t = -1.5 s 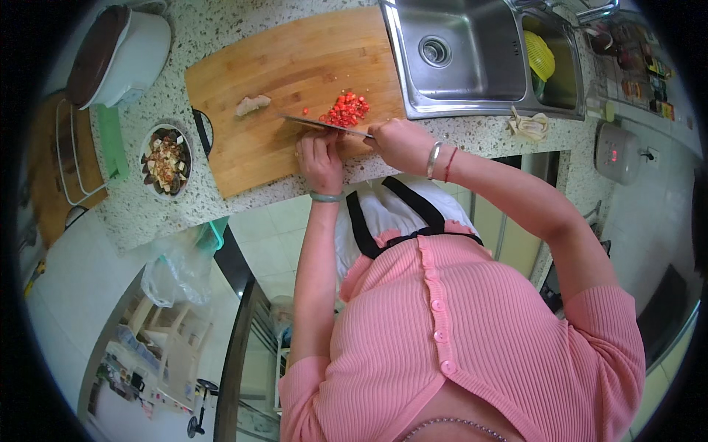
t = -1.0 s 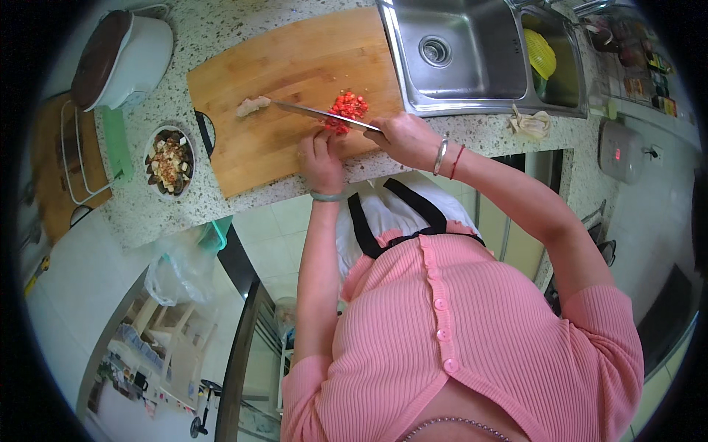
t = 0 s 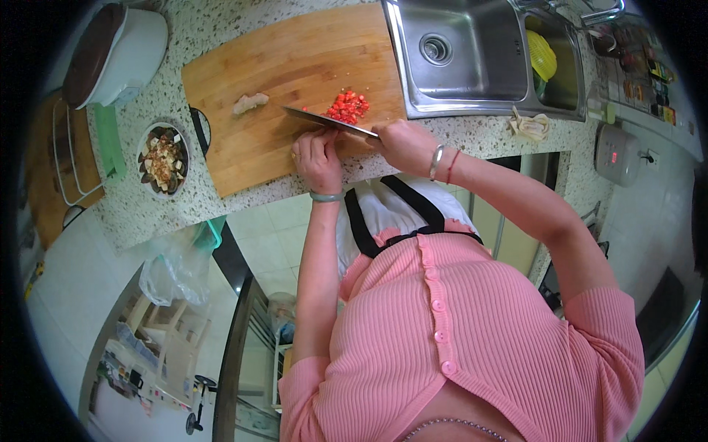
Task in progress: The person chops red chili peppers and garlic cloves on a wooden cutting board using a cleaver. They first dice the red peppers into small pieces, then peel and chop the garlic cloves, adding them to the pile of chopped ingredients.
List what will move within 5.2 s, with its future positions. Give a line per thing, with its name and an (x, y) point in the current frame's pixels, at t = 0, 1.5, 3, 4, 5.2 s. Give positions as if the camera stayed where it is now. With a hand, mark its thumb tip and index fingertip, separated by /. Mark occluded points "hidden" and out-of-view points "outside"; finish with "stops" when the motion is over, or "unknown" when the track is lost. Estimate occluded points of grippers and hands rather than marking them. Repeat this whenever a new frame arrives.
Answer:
steel cleaver with black handle: (330, 122) (325, 122) (309, 116) (309, 118) (318, 133)
right hand: (373, 142)/(381, 144) (370, 141)/(379, 145) (350, 135)/(363, 136) (349, 138)/(363, 140) (372, 145)/(379, 146)

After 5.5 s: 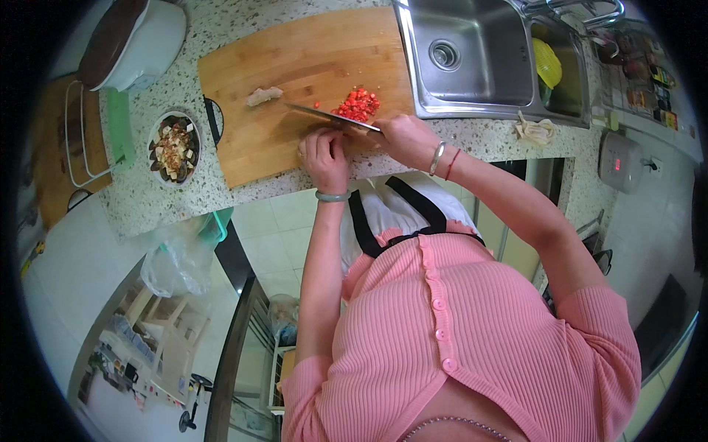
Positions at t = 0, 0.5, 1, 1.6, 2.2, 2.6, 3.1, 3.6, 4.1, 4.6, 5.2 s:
steel cleaver with black handle: (331, 117) (335, 123) (329, 113) (330, 118) (349, 111) (357, 126) (342, 121) (334, 119) (332, 117) (322, 116) (315, 113)
piece of ginger: (264, 96) (264, 96) (264, 96) (257, 106) (336, 123) stops
left hand: (340, 135)/(336, 135) (334, 138)/(334, 137) (304, 136)/(299, 131) (262, 113)/(254, 104) (336, 132)/(332, 124) (341, 129)/(332, 127) (342, 130)/(334, 131) (339, 131)/(332, 134) stops
right hand: (377, 137)/(382, 135) (373, 146)/(382, 148) (358, 144)/(365, 148) (361, 147)/(370, 154) (383, 137)/(394, 141) (395, 148)/(400, 145) (386, 140)/(392, 139) (384, 140)/(393, 142) (376, 138)/(387, 138) (368, 137)/(377, 137) (360, 133)/(369, 133)

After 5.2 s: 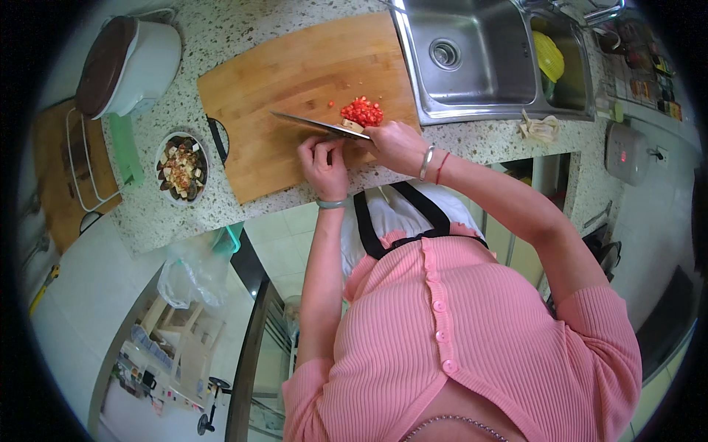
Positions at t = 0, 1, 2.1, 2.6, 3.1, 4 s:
steel cleaver with black handle: (320, 126) (320, 132) (305, 32) (334, 44) (359, 144) (383, 127)
piece of ginger: (338, 136) (320, 145) (346, 123) (346, 123) (346, 123) (349, 131)
left hand: (339, 141)/(334, 145) (319, 152)/(307, 146) outside (244, 35)/(249, 32) (341, 132)/(339, 121) (346, 141)/(345, 133)
right hand: (366, 144)/(374, 142) (371, 145)/(375, 140) (313, 73)/(319, 82) (349, 91)/(350, 98) (406, 154)/(401, 142) (418, 168)/(418, 166)

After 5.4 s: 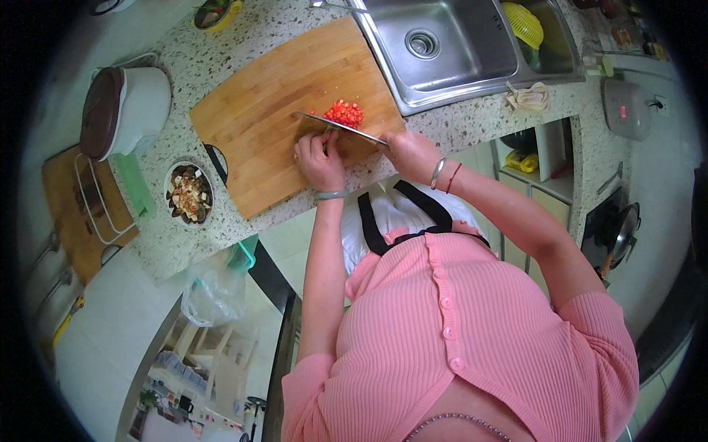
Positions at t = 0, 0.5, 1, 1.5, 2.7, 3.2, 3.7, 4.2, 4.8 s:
right hand: (386, 150)/(390, 149) (393, 152)/(396, 152) (386, 151)/(392, 150) (381, 151)/(391, 151) (379, 153)/(389, 154) (373, 149)/(384, 150) (373, 146)/(379, 145) (376, 143)/(388, 144) (376, 141)/(378, 140)

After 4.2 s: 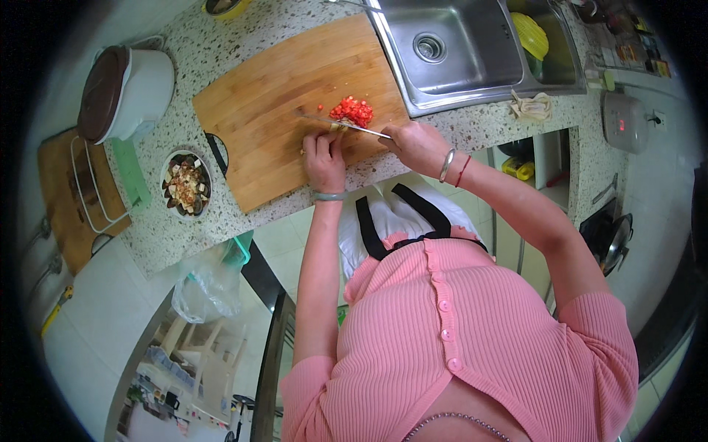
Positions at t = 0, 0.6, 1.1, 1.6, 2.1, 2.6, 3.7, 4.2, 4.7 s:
steel cleaver with black handle: (343, 125) (335, 126) (339, 127) (340, 125) (334, 120) (329, 121) (335, 126) (330, 122) (329, 123)

